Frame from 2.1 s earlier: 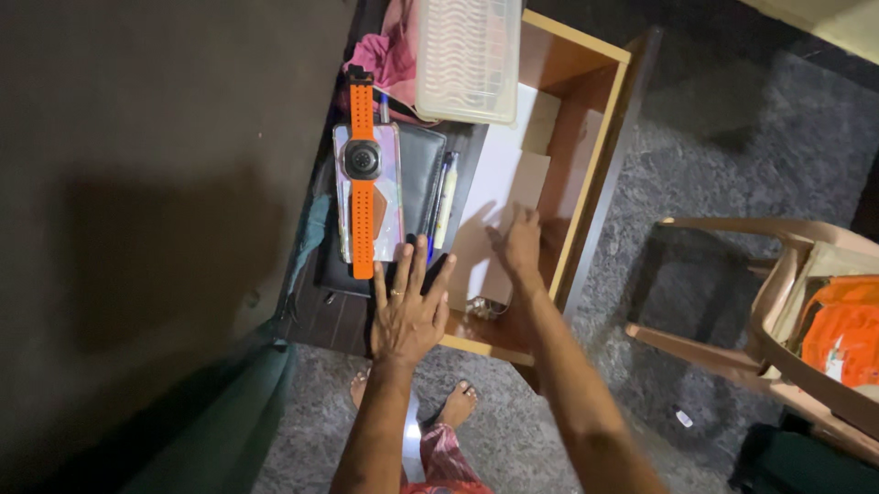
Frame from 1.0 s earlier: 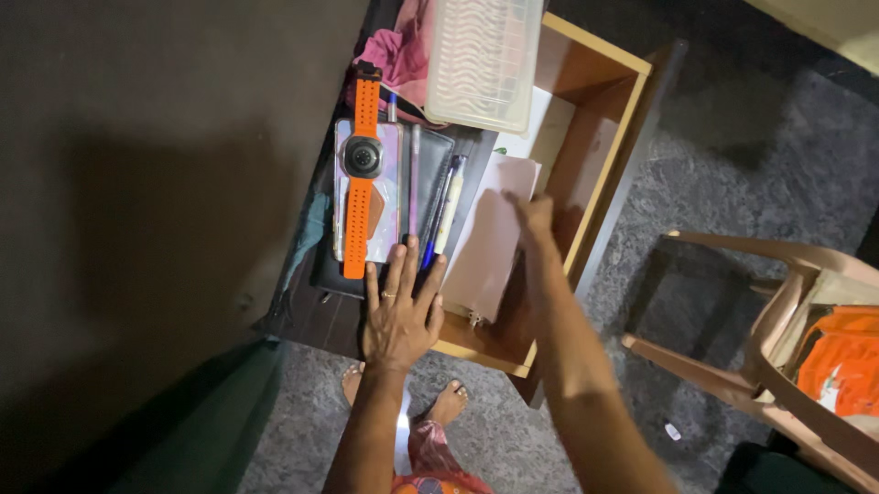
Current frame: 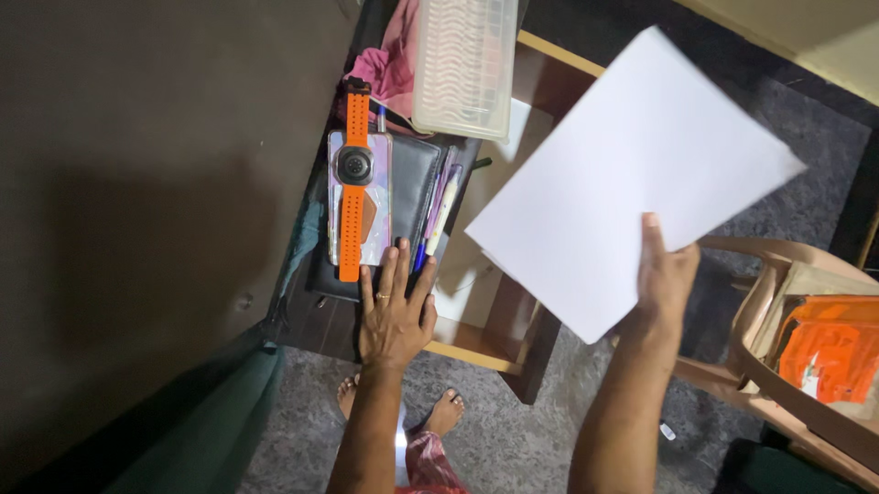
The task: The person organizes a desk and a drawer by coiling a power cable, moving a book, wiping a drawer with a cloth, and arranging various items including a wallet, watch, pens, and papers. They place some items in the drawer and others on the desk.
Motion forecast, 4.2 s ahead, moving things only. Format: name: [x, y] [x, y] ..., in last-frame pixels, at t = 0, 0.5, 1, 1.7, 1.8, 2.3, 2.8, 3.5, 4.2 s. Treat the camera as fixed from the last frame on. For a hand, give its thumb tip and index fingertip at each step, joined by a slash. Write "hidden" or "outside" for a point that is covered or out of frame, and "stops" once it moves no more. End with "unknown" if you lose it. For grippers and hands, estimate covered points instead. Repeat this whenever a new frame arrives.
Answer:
stack of white paper: [632, 185] [509, 62] [460, 62] stops
bunch of white charging cable, plug and screwdriver: hidden hidden hidden hidden hidden [453, 258] [486, 241] [602, 182] [363, 38]
right hand: [649, 217]/[650, 209] [550, 56]/[560, 41] [533, 136]/[530, 130] [478, 214]/[477, 204] [471, 216]/[473, 205] [457, 256]/[454, 246] [433, 284]/[434, 273] [608, 207]/[596, 178] [402, 65]/[374, 32]

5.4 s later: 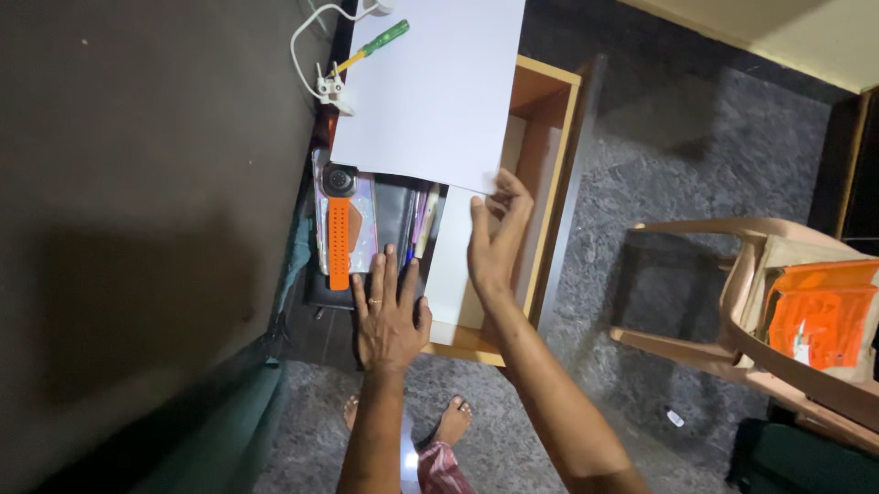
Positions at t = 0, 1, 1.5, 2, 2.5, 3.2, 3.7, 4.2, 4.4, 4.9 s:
stack of white paper: [433, 69] [432, 69] [433, 80] [422, 79] [424, 72] [425, 79] [434, 75] [453, 70] [389, 49] [469, 63]
pink cloth: hidden hidden hidden hidden hidden hidden [350, 109] [360, 92] hidden [657, 223]
left hand: [424, 301]/[412, 258] [422, 308]/[410, 268] [422, 307]/[410, 273] [336, 182]/[333, 153] [335, 140]/[333, 142] [339, 127]/[337, 118] [329, 93]/[316, 81] [311, 18]/[314, 34] unknown
right hand: [476, 200]/[502, 172] [484, 157]/[480, 153] [477, 142]/[474, 145] [466, 149]/[470, 150] [464, 147]/[469, 146] [463, 148]/[472, 147] [461, 149]/[468, 148] [460, 157]/[471, 152] [468, 152]/[474, 144] [691, 235]/[624, 182]

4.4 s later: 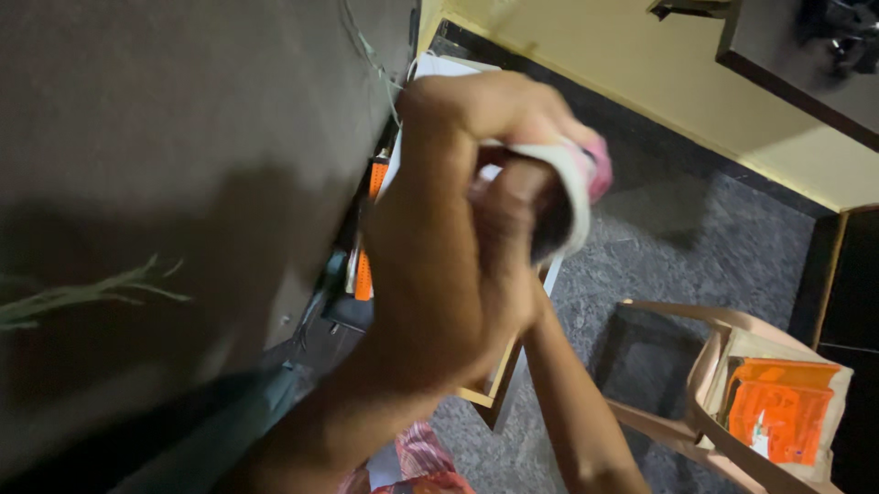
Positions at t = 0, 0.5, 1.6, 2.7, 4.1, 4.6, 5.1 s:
stack of white paper: [439, 123] [500, 145] stops
pink cloth: [566, 185] [628, 301] [534, 312] [488, 281] [499, 268] [489, 270] [488, 271]
left hand: [519, 176]/[527, 152] [674, 242]/[670, 233] [520, 278]/[519, 268] [468, 304]/[482, 273] [470, 337]/[478, 313] [470, 307]/[475, 273] [474, 299]/[476, 261]
right hand: [485, 218]/[491, 213] [660, 323]/[611, 268] [555, 300]/[572, 280] [487, 249]/[480, 247] [431, 233]/[442, 213] [504, 236]/[518, 228] [484, 212]/[493, 201]

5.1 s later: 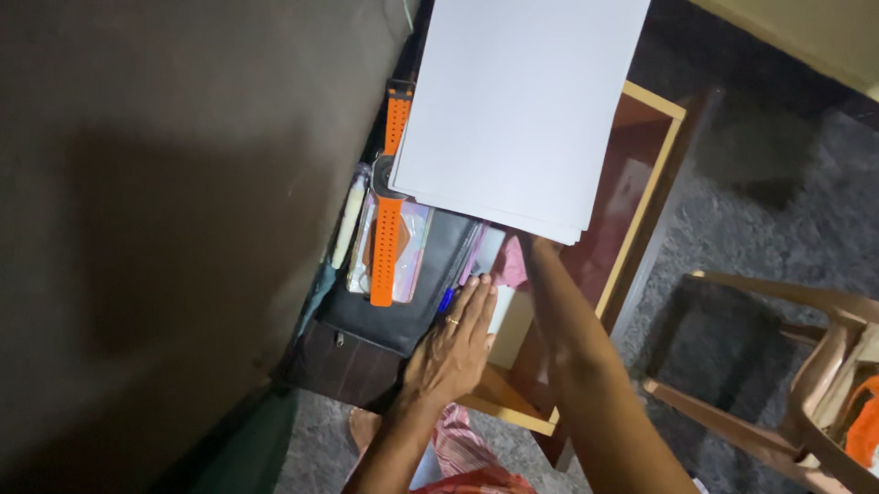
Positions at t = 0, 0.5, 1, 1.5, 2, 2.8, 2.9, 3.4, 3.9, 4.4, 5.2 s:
pink cloth: [514, 261] [505, 292] [496, 345] [580, 212] [532, 253] [491, 367] [497, 394] [685, 225] [632, 328] [581, 439] [490, 309]
left hand: [491, 336]/[491, 286] [485, 345]/[490, 296] [487, 362]/[491, 318] [489, 364]/[490, 317] [485, 359]/[487, 314] [484, 367]/[490, 324] [485, 366]/[490, 323] [482, 367]/[486, 325] [482, 372]/[488, 332] [480, 386]/[486, 345] [467, 380]/[471, 336]
right hand: [504, 189]/[515, 174] [448, 273]/[454, 253] [448, 381]/[443, 360] [539, 226]/[544, 197] [508, 269]/[519, 246] [465, 390]/[463, 388] [481, 408]/[471, 401] [645, 234]/[657, 215] [602, 361]/[607, 340] [557, 483]/[561, 457] [502, 283]/[519, 255]

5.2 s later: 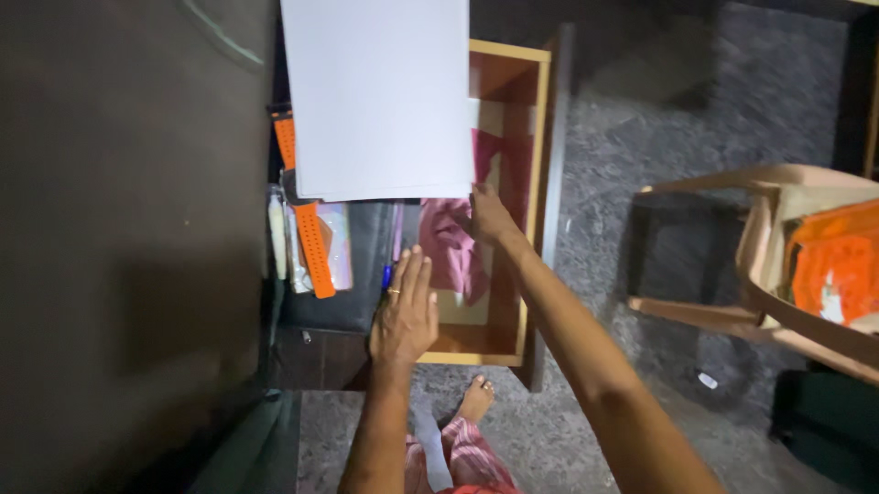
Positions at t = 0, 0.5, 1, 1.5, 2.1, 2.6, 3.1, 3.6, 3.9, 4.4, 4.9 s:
stack of white paper: [379, 77] [379, 77] [379, 77] [379, 77] [379, 77] [379, 77] [379, 77] [379, 77] [379, 77] [382, 82] [334, 75]
pink cloth: [453, 240] [452, 259] [462, 317] [475, 319] [492, 327] [512, 269] [558, 121] [525, 233] [541, 145] [544, 108] [543, 103]
left hand: [432, 292]/[423, 256] [436, 291]/[428, 254] [435, 297]/[428, 259] [436, 296]/[429, 261] [436, 289]/[429, 256] [431, 282]/[434, 249] [445, 233]/[448, 207] [446, 225]/[444, 206] [481, 253]/[473, 243] [498, 147]/[490, 121] [422, 135]/[414, 79]
right hand: [454, 213]/[462, 185] [430, 255]/[434, 243] [412, 335]/[410, 328] [446, 329]/[451, 319] [439, 337]/[450, 331] [476, 308]/[476, 286] [512, 160]/[512, 147] [490, 277]/[495, 261] [500, 203]/[508, 187] [503, 155]/[503, 129] [508, 140]/[514, 120]

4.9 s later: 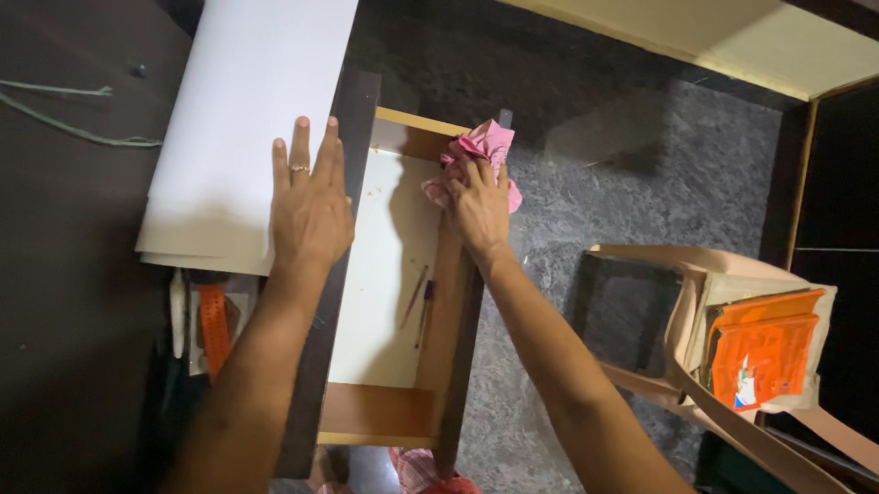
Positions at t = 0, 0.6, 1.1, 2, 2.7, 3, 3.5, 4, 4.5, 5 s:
stack of white paper: [247, 130] [277, 134] [287, 130] [279, 120] [270, 122] [276, 137] [285, 142] stops
pink cloth: [478, 165] [476, 163] [482, 163] [393, 169] [408, 222] [404, 277] [387, 346] [399, 268] [399, 268] hidden
pen with blue cap: [424, 313] [424, 313] [424, 313] [424, 313] [424, 313] [424, 313] [424, 313] [430, 294] [427, 289] hidden
thin pink-purple pen: [413, 296] [413, 296] [413, 296] [413, 296] [413, 296] [413, 296] [413, 296] [429, 276] [419, 270] [414, 267]
left hand: [343, 197]/[336, 140] [385, 208]/[381, 172] [365, 250]/[375, 209] [380, 253]/[364, 200] [378, 250]/[361, 197] [381, 264]/[366, 207] [384, 266]/[373, 215] [386, 267]/[374, 216] [392, 270]/[376, 217] [393, 272]/[377, 219]
right hand: [442, 198]/[449, 178] [447, 193]/[445, 173] [449, 184]/[443, 163] [389, 134]/[379, 135] [365, 228]/[369, 200] [355, 282]/[359, 258] [361, 337]/[360, 326] [410, 293]/[416, 283] [391, 284]/[411, 278] [380, 271]/[391, 255]

